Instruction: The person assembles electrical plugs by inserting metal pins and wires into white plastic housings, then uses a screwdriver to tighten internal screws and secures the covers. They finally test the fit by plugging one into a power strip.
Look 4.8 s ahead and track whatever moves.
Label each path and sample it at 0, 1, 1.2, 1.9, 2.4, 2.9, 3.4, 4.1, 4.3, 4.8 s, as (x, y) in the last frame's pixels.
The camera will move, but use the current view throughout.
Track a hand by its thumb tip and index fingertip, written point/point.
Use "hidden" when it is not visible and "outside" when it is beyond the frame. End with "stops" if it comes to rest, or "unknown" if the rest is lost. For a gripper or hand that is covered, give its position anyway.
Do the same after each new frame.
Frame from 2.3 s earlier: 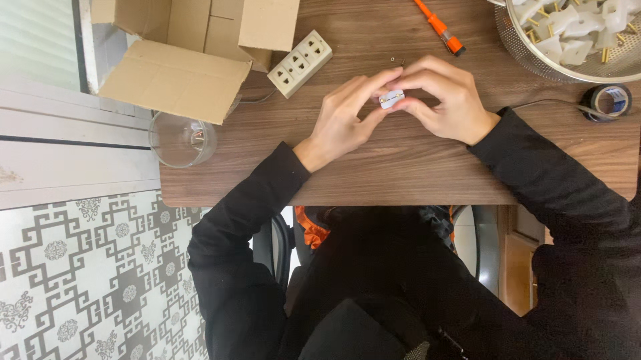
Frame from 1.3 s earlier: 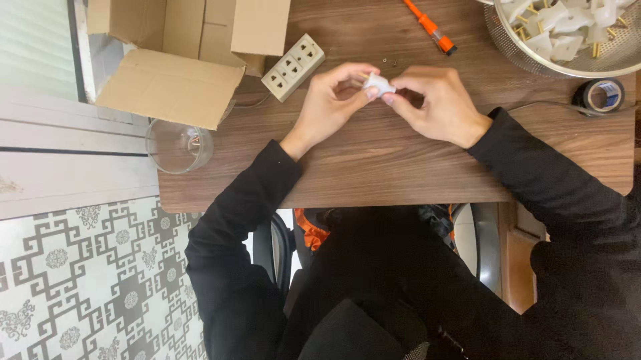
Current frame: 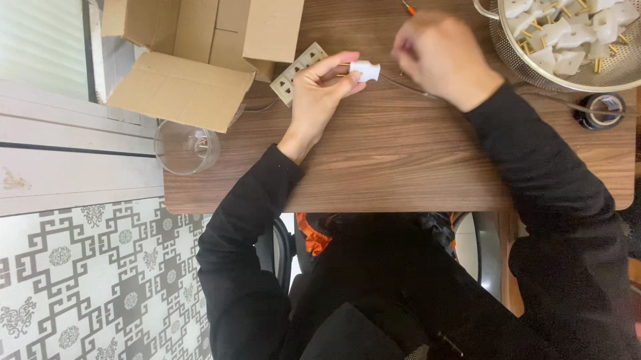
white two-pin plug with cord: (365, 71) (357, 69) (358, 69) (361, 75) (364, 80) (367, 77) (367, 82) stops
left hand: (360, 77)/(359, 56) (353, 73)/(355, 55) (353, 71)/(355, 53) (357, 74)/(358, 65) (371, 101)/(363, 67) (371, 91)/(364, 70) (364, 91)/(363, 68) (361, 77)/(377, 80) (363, 76)/(377, 80) (371, 89)/(374, 80)
right hand: (399, 49)/(400, 51) (365, 74)/(361, 70) (363, 75)/(367, 72) (376, 75)/(374, 73) (382, 78)/(380, 73) (381, 74)/(384, 74) (374, 82)/(377, 73) (376, 86)/(379, 79) stops

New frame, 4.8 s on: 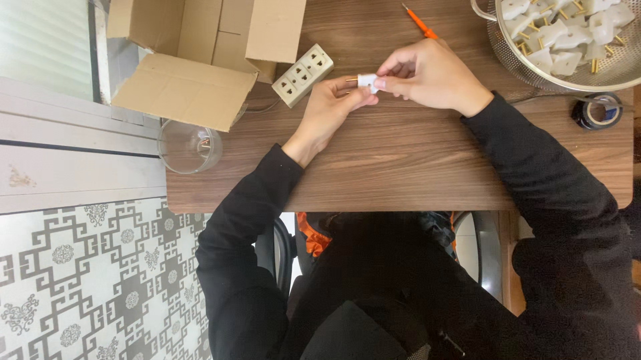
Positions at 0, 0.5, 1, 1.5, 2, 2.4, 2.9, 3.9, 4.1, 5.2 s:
white two-pin plug with cord: (369, 83) (372, 82) (372, 83) (371, 81) (365, 80) (361, 76) (361, 78) (368, 78) (369, 77) (362, 70)
orange screwdriver: (424, 28) (424, 28) (424, 28) (424, 28) (424, 28) (424, 28) (424, 28) (422, 23) (421, 32) (388, 73)
small metal screw: hidden (401, 72) (401, 73) hidden hidden hidden hidden hidden hidden (359, 74)
left hand: (372, 90)/(375, 81) (367, 87)/(367, 83) (369, 89)/(371, 83) (367, 88)/(368, 82) (367, 87)/(372, 81) (366, 89)/(370, 80) (367, 86)/(370, 77) (366, 86)/(368, 79) (368, 85)/(370, 76) (360, 78)/(363, 68)
right hand: (374, 86)/(378, 83) (406, 71)/(401, 68) (403, 76)/(401, 72) (397, 60)/(403, 57) (366, 84)/(360, 74) (372, 80)/(355, 77) (367, 81)/(361, 78) (418, 55)/(442, 43) (439, 38)/(444, 39) (402, 72)/(410, 67)

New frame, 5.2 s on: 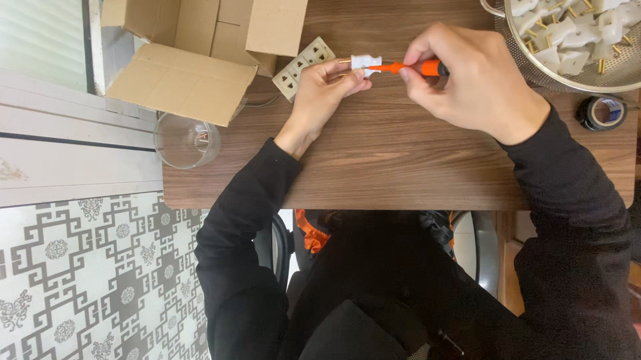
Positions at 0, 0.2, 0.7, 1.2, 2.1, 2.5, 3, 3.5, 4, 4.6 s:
white two-pin plug with cord: (366, 64) (366, 65) (366, 65) (365, 65) outside outside outside outside outside outside
orange screwdriver: (403, 68) (404, 68) (404, 69) (399, 73) outside outside outside outside stops
left hand: (363, 73)/(366, 62) (363, 73)/(366, 64) (363, 73)/(367, 64) (364, 74)/(366, 65) outside outside outside outside outside outside
right hand: (408, 67)/(416, 62) (407, 70)/(413, 62) (406, 69)/(413, 64) (398, 77)/(409, 76) outside outside outside outside (447, 0)/outside outside

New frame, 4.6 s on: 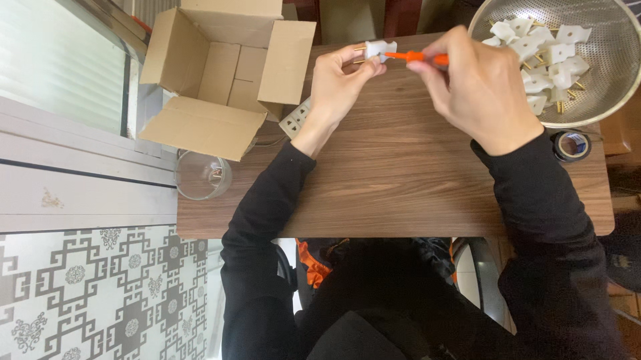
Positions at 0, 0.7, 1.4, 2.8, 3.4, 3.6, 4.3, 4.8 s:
right hand: (411, 60)/(439, 51) (424, 58)/(437, 52) (432, 62)/(436, 59) (422, 69)/(433, 74) (409, 68)/(427, 59) (417, 69)/(429, 61) (409, 63)/(426, 65) (421, 69)/(423, 62)

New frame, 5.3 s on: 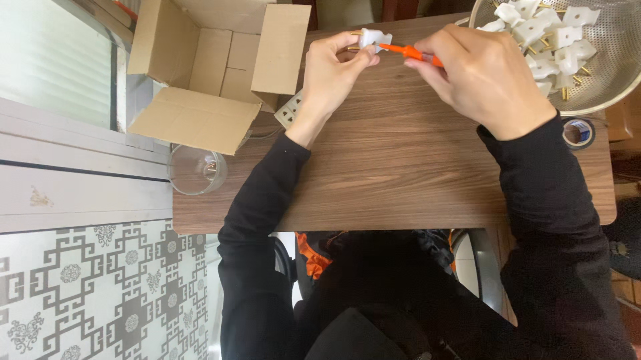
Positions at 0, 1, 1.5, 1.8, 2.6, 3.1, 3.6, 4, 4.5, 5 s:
white two-pin plug with cord: (375, 40) (372, 39) (374, 47) (370, 66) (364, 69) (369, 73) (371, 71) (371, 72) (379, 78) (382, 61)
orange screwdriver: (412, 53) (424, 45) (523, 3) (478, 32) (461, 145) (478, 142) (494, 140) (468, 135) stops
tiny metal nut: hidden hidden hidden hidden hidden (366, 74) (369, 71) (369, 72) (377, 79) (379, 61)
left hand: (376, 48)/(378, 43) (373, 49)/(373, 44) (370, 59)/(375, 44) (361, 76)/(369, 59) (365, 74)/(361, 35) (374, 89)/(371, 60) (376, 87)/(370, 60) (377, 84)/(374, 59) (383, 94)/(376, 57) (361, 84)/(347, 50)
right hand: (410, 60)/(426, 48) (414, 44)/(428, 43) outside/(520, 11) (500, 40)/(499, 24) (477, 152)/(483, 141) (499, 153)/(496, 143) (498, 159)/(509, 141) (440, 145)/(442, 127) (383, 93)/(385, 62) (385, 72)/(385, 47)

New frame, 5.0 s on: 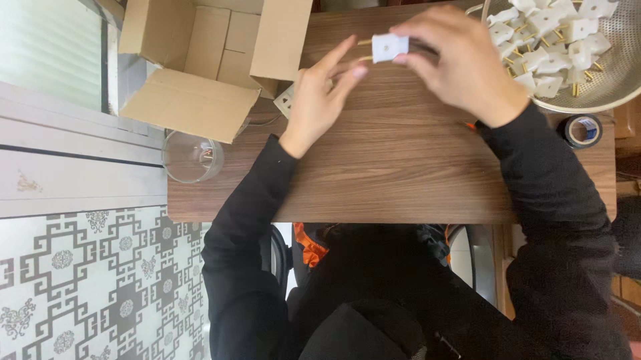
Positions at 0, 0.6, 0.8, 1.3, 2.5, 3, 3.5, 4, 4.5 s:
white two-pin plug with cord: (389, 47) (433, 17) (432, 16) (425, 21) (392, 59) (393, 58) (389, 63) stops
cream three-socket power strip: (286, 100) (309, 88) (319, 92) (362, 78) (370, 72) (370, 70) (369, 71) (365, 73) (368, 77)
tiny metal nut: (386, 47) (403, 34) (409, 29) (422, 19) hidden hidden hidden hidden hidden
left hand: (366, 71)/(352, 34) (304, 117)/(293, 84) (303, 109)/(309, 75) (348, 92)/(353, 59) (356, 88)/(356, 51) (355, 86)/(355, 49) (355, 86)/(354, 49) (355, 89)/(356, 51) (359, 99)/(362, 64)
right hand: (391, 59)/(393, 32) (442, 28)/(458, 30) (440, 23)/(448, 17) (433, 33)/(436, 26) (405, 61)/(402, 65) (405, 63)/(400, 65) (401, 64)/(407, 66) (380, 89)/(394, 97) (381, 122)/(388, 123)

